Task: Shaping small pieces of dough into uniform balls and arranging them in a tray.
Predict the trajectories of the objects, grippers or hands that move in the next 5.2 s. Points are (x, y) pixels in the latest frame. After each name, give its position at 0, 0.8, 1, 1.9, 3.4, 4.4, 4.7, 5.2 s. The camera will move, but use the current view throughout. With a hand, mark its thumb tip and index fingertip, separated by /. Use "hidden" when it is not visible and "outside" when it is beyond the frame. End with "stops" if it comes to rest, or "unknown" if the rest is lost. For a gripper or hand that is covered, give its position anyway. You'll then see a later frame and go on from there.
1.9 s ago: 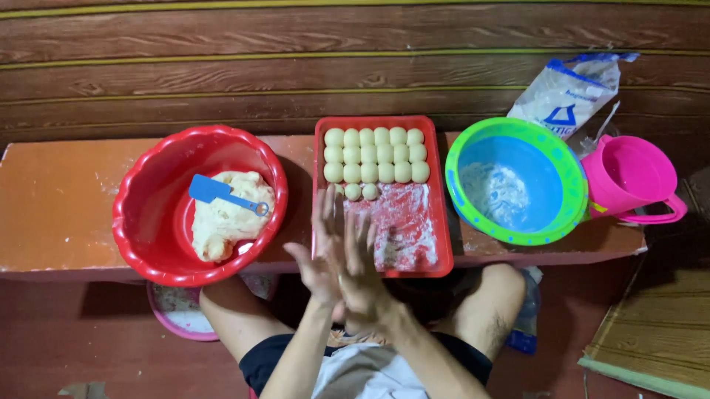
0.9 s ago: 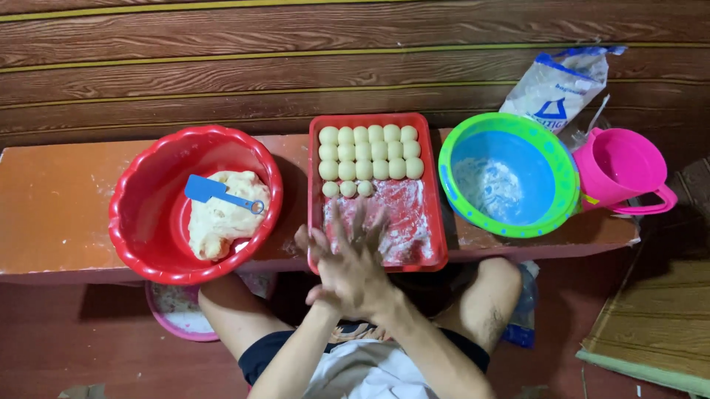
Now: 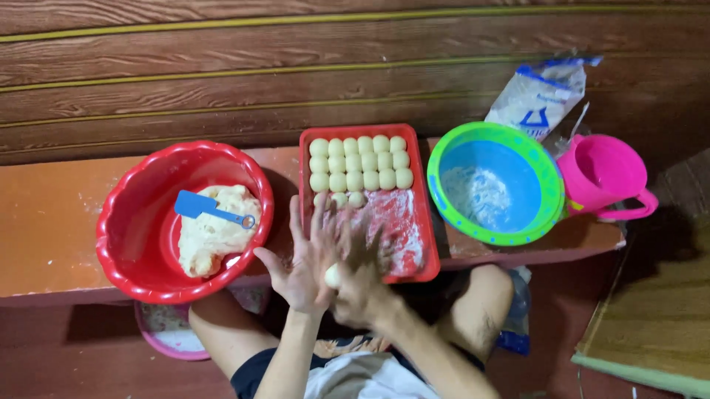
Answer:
small piece of pale dough: (333, 276) (331, 280) (331, 282) (338, 260) (373, 237) hidden hidden hidden
left hand: (259, 249)/(308, 197) (265, 246)/(312, 199) (277, 247)/(320, 209) (287, 240)/(338, 210) (341, 246)/(335, 228) (333, 241)/(330, 225) (330, 241)/(326, 222) (335, 243)/(321, 219)
right hand: (311, 294)/(321, 221) (297, 318)/(296, 244) (311, 303)/(314, 234) (302, 270)/(313, 200) (369, 247)/(369, 232) (348, 212)/(344, 179) (344, 215)/(337, 184) (344, 218)/(335, 186)

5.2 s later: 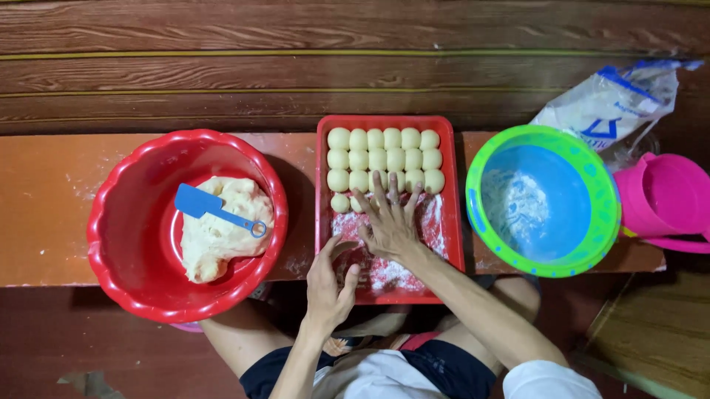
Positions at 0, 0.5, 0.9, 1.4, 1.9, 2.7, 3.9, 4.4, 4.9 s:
left hand: (356, 264)/(341, 234) (352, 261)/(346, 236) (338, 262)/(345, 236) (333, 269)/(326, 222) (342, 261)/(326, 221) (405, 262)/(399, 240) (328, 233)/(335, 233) (329, 233)/(322, 226) (327, 237)/(319, 228)
right hand: (362, 220)/(355, 186) (366, 217)/(360, 182) (368, 193)/(371, 159) (352, 213)/(341, 183) (352, 216)/(341, 189) (405, 185)/(363, 188) (345, 210)/(340, 178) (331, 217)/(321, 187) (333, 219)/(319, 190)

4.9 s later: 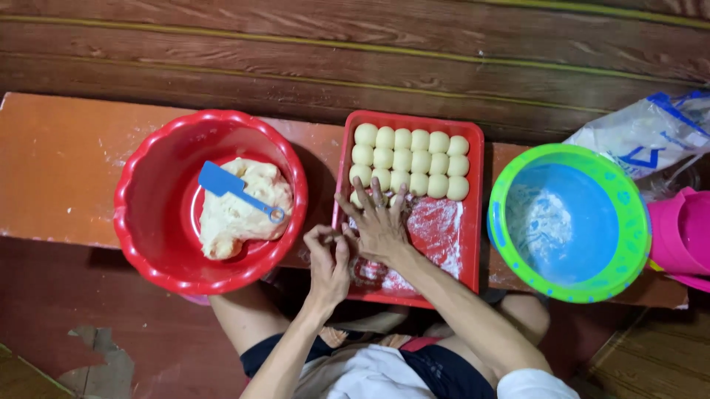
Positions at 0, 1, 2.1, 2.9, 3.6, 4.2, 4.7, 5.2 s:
small piece of pale dough: hidden (383, 249) (400, 286) (397, 266) (393, 230) (392, 225) (384, 235) (386, 234)
left hand: (339, 245)/(332, 234) (381, 251)/(385, 239) (356, 236)/(345, 230) (390, 275)/(393, 249) (392, 230)/(392, 224) (387, 236)/(387, 230) (388, 231)/(386, 231) (383, 231)/(383, 227)
right hand: (347, 225)/(336, 195) (419, 223)/(408, 218) (371, 238)/(373, 227) (416, 212)/(408, 211) (400, 231)/(398, 228) (398, 232)/(394, 221) (392, 227)/(397, 208) (396, 229)/(408, 208)

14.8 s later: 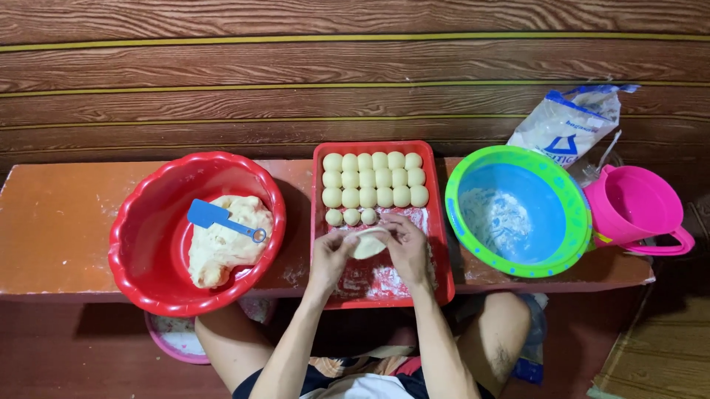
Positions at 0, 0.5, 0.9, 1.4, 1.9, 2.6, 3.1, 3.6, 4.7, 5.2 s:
left hand: (361, 241)/(362, 237) (361, 241)/(362, 236) (368, 246)/(366, 236) (369, 246)/(368, 239) (378, 253)/(373, 240) (363, 243)/(366, 237) (368, 245)/(366, 240) (353, 237)/(355, 231) (371, 253)/(368, 243) (367, 244)/(368, 247)

